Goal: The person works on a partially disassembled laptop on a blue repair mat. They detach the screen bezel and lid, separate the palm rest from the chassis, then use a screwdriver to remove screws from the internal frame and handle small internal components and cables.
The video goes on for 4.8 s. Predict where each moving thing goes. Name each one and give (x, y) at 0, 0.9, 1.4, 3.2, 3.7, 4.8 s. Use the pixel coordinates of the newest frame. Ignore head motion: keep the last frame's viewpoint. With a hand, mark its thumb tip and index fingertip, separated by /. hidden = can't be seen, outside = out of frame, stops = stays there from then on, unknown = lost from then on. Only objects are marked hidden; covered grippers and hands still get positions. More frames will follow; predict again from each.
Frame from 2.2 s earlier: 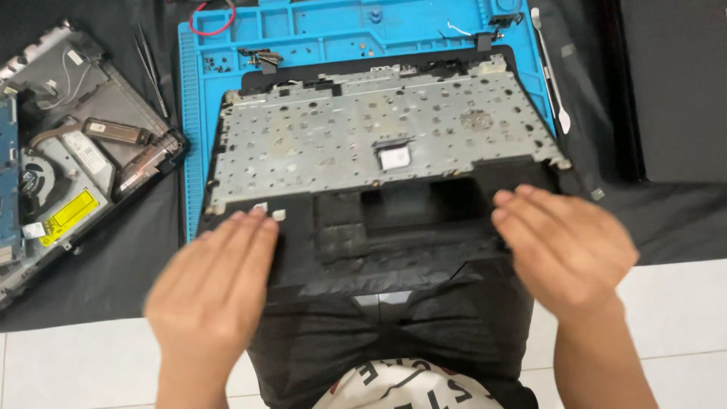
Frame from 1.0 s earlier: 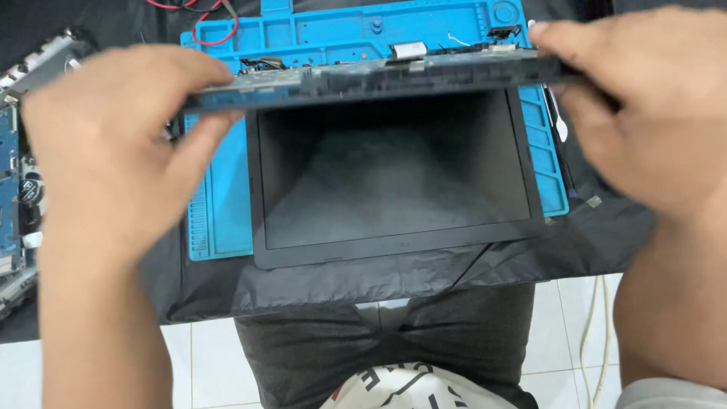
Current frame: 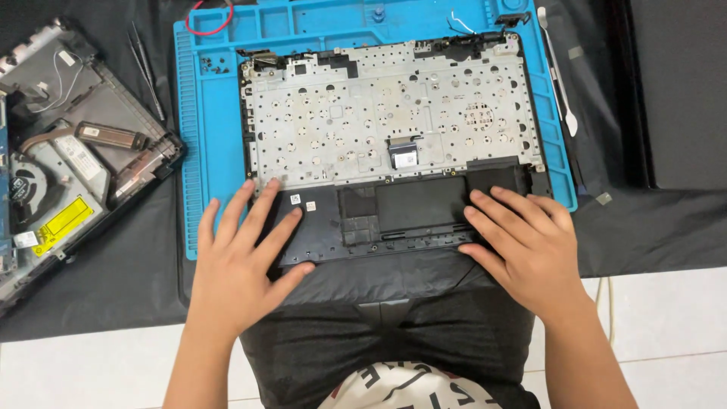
left hand: (315, 267)/(299, 213) (486, 148)/(477, 71) (484, 143)/(475, 85) (304, 155)/(268, 103) (320, 172)/(270, 124) (321, 174)/(261, 123)
right hand: (461, 245)/(469, 208) (500, 91)/(514, 58) (500, 92)/(521, 52) (244, 79)/(260, 79) (258, 98)/(234, 88) (259, 121)/(241, 91)

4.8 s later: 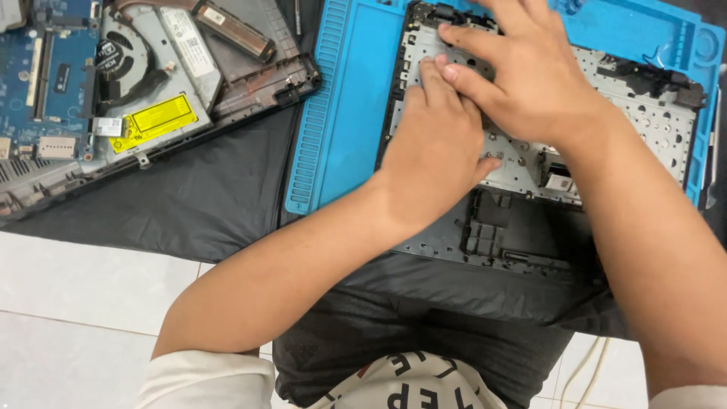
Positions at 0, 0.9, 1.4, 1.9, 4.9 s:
laptop palm rest assembly with metal keyboard plate: (534, 153) (525, 150) (529, 156) (544, 170) (570, 144)
left hand: (488, 157)/(453, 74) (456, 109)/(465, 51) (453, 110)/(470, 62) (455, 115)/(471, 64) (493, 189)/(602, 134)
right hand: (461, 72)/(458, 25) (623, 133)/(625, 125) unknown

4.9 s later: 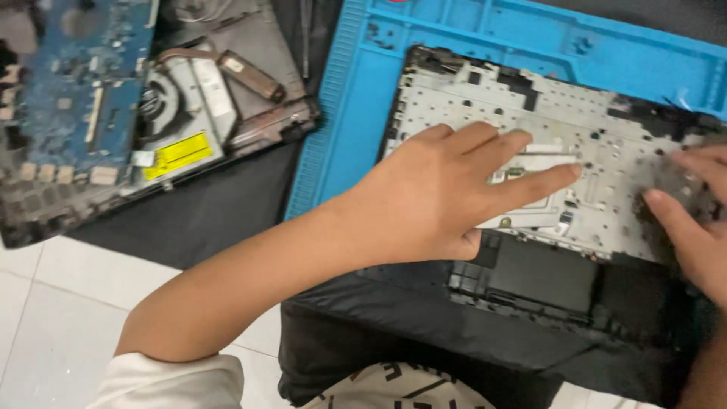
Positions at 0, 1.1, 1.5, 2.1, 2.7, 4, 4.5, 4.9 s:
silver touchpad with green circuit board: (523, 187) (552, 242) (548, 250) (541, 261) (545, 259) (552, 259) (563, 262) (561, 265)
black-handled screwdriver: hidden hidden hidden hidden hidden (722, 285) (722, 285) outside
left hand: (472, 217)/(578, 173) (510, 221)/(540, 205) (507, 221)/(517, 210) (501, 230)/(507, 219) (494, 226)/(499, 217) (499, 239)/(543, 223) (506, 239)/(550, 224) (505, 241)/(547, 223)
right hand: (654, 199)/(677, 176) (591, 241)/(583, 215) (588, 238)/(582, 220) (579, 256)/(575, 235) (582, 245)/(580, 235) outside outside outside

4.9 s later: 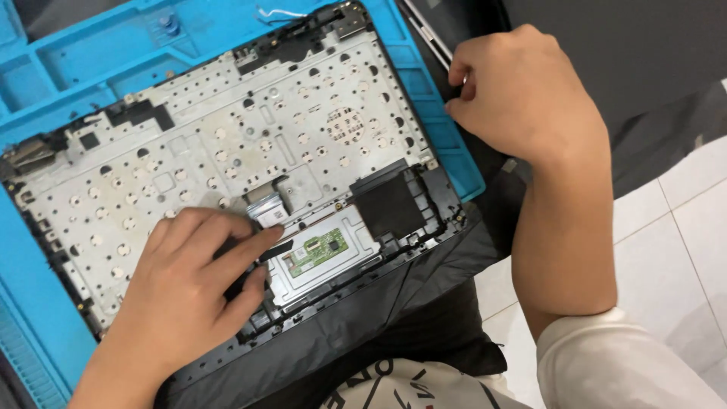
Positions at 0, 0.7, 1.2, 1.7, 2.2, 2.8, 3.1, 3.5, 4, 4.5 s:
laptop palm rest assembly with metal keyboard plate: (241, 195) (241, 195) (241, 195) (241, 195) (241, 195) (241, 195) (241, 195) (241, 195) (285, 202) (267, 239)
silver touchpad with green circuit board: (318, 253) (318, 279) stops
black-handled screwdriver: (437, 51) (472, 101) (483, 107) (477, 127) (494, 186) (522, 205) (544, 212) (533, 200) (512, 162) (481, 179)
metal spudger: (423, 25) (423, 25) (423, 25) outside outside (458, 25) (465, 61) stops
left hand: (257, 275)/(274, 232) (256, 275)/(267, 239) (426, 50)/(421, 50) (457, 1)/(442, 37) outside outside (477, 74)/(456, 47) outside (178, 386)/(101, 345) outside/(129, 405)
right hand: (465, 98)/(461, 78) (495, 118)/(491, 87) (503, 119)/(514, 75) (503, 127)/(514, 83) (525, 198)/(533, 160) (542, 208)/(554, 182) (537, 226)/(556, 206) (512, 223)/(514, 211) (490, 194)/(487, 180) (467, 211)/(463, 181)

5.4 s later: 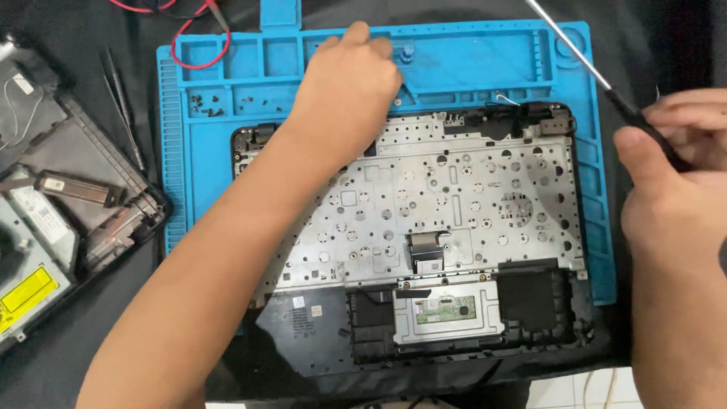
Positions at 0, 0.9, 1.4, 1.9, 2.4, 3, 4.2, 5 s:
black-handled screwdriver: (611, 95) (569, 105) (549, 124) (505, 202) (491, 240) (492, 243) (494, 231) (522, 215)
small silver screw: hidden hidden hidden hidden (352, 230) (359, 235) (356, 241) (372, 234)
left hand: (377, 96)/(377, 93) (389, 89)/(383, 79) (391, 120)/(383, 105) (357, 231)/(341, 211) (366, 245)/(347, 223) (369, 249)/(350, 230) (371, 254)/(354, 235) (351, 247)/(344, 181)
right hand: (624, 152)/(652, 142) (592, 137)/(613, 134) (584, 147)/(606, 149) (539, 212)/(563, 199) (532, 243)/(545, 232) (534, 248)/(549, 237) (570, 225)/(590, 204) (607, 208)/(626, 200)

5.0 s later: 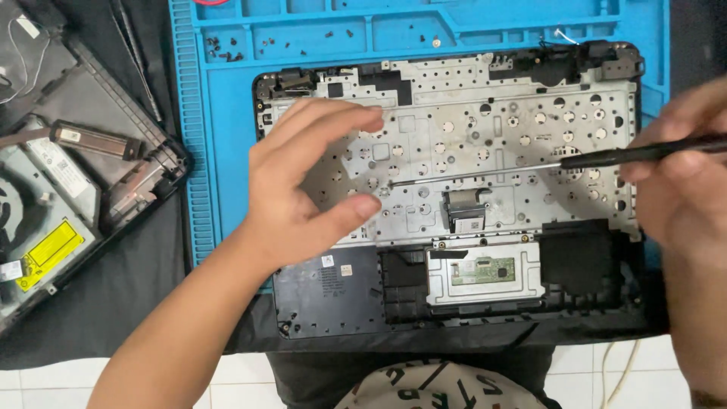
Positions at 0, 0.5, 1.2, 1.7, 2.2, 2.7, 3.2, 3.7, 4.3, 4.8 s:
black-handled screwdriver: (566, 164) (616, 194) (672, 228) (660, 233) (650, 233) (648, 245) (636, 253) (647, 249) (615, 251) (652, 244)
small silver screw: (390, 184) (449, 198) (511, 213) (520, 214) (529, 221) (544, 233) (544, 230) (554, 238) (542, 232) (547, 241)
left hand: (380, 197)/(373, 116) (424, 290)/(451, 234) (429, 291)/(453, 231) (432, 289)/(456, 232) (433, 287)/(459, 233) (431, 283)/(460, 232) (432, 283)/(459, 233) (431, 282)/(459, 232) (428, 275)/(453, 230) (430, 239)/(433, 214)

